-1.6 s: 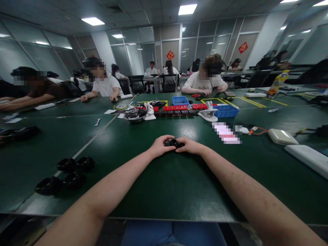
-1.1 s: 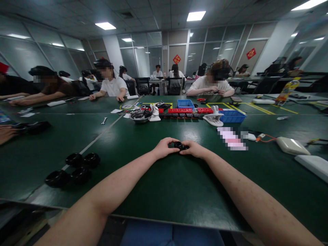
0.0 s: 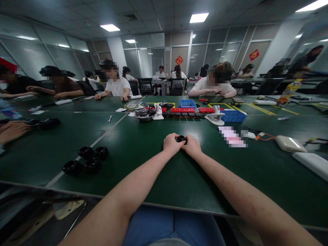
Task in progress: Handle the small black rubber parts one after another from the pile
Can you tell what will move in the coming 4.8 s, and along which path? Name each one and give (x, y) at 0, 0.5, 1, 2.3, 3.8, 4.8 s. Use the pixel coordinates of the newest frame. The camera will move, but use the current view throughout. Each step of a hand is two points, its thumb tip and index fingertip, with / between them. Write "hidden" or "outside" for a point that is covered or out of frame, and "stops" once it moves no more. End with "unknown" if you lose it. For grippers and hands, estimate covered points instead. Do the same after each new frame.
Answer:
left hand: (184, 141)/(180, 138) (184, 145)/(182, 139) (184, 146)/(182, 139) (184, 143)/(180, 138) (186, 148)/(186, 141) (186, 145)/(183, 141)
right hand: (181, 144)/(184, 141) (183, 148)/(180, 144) (184, 148)/(181, 145) (182, 145)/(184, 141) (184, 151)/(181, 146) (180, 148)/(185, 145)

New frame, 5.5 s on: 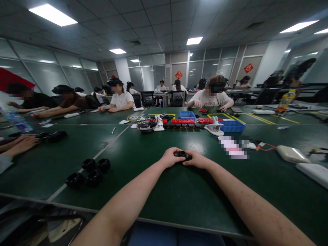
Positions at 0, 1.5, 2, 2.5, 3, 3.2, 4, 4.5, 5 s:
right hand: (184, 163)/(181, 157) (183, 163)/(185, 158) (181, 157)/(184, 156) (185, 165)/(182, 161) (184, 164)/(182, 160) (186, 164)/(183, 160) (184, 163)/(185, 159) (182, 155)/(184, 156) (184, 164)/(183, 159)

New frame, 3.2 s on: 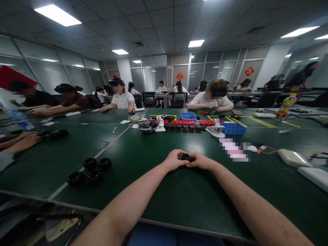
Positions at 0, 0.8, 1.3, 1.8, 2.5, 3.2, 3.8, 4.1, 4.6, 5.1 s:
left hand: (188, 163)/(187, 155) (188, 161)/(185, 154) (186, 156)/(181, 152) (187, 162)/(185, 155) (186, 163)/(185, 155) (187, 161)/(184, 155) (186, 157)/(182, 153) (188, 163)/(185, 156) stops
right hand: (187, 166)/(184, 162) (185, 165)/(186, 160) (183, 156)/(185, 157) (185, 165)/(185, 160) (186, 165)/(183, 162) (185, 164)/(186, 160) (182, 160)/(185, 156) (186, 165)/(183, 160) stops

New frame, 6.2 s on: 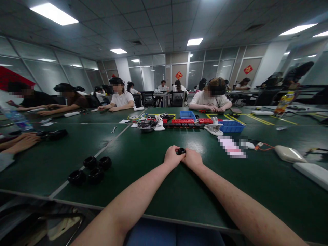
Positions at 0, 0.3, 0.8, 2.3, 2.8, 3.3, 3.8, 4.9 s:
left hand: (184, 155)/(180, 150) (185, 160)/(183, 153) (186, 163)/(185, 155) (185, 156)/(180, 151) (185, 160)/(183, 153) (186, 161)/(183, 154) (186, 161)/(185, 153) (184, 154)/(180, 149)
right hand: (181, 156)/(184, 155) (183, 164)/(181, 155) (186, 166)/(182, 160) (182, 156)/(185, 155) (184, 164)/(181, 156) (185, 163)/(183, 159) (185, 163)/(183, 159) (181, 156)/(184, 156)

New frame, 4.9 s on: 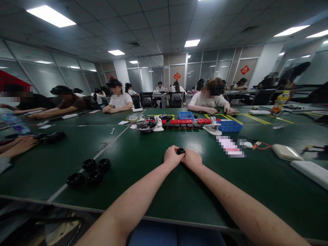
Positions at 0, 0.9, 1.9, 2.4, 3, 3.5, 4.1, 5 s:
small black rubber part: (180, 151) (184, 157) (184, 157) (182, 153) (183, 154) (183, 156) (183, 155) (180, 152)
left hand: (183, 154)/(180, 149) (187, 163)/(185, 156) (187, 164)/(185, 155) (186, 156)/(181, 152) (184, 158)/(181, 152) (185, 160)/(183, 154) (185, 161)/(183, 154) (184, 155)/(179, 151)
right hand: (181, 156)/(184, 156) (187, 166)/(184, 162) (186, 166)/(184, 161) (179, 159)/(185, 157) (183, 161)/(182, 155) (185, 164)/(182, 159) (185, 163)/(183, 160) (179, 159)/(184, 156)

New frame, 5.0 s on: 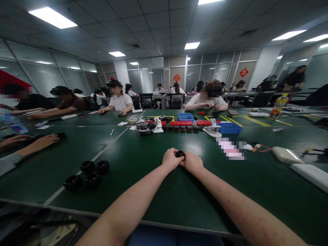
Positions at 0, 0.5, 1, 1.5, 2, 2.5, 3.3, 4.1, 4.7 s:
left hand: (183, 158)/(179, 153) (183, 159)/(181, 153) (181, 155)/(182, 149) (181, 154)/(182, 149) (183, 154)/(181, 150) (182, 152)/(179, 148) (180, 152)/(178, 148) (182, 153)/(183, 148) (182, 152)/(181, 147)
right hand: (179, 161)/(184, 159) (183, 162)/(183, 157) (183, 157)/(180, 154) (183, 158)/(181, 155) (182, 158)/(184, 153) (180, 155)/(184, 154) (182, 155)/(180, 148) (183, 157)/(181, 154) (181, 155)/(184, 153)

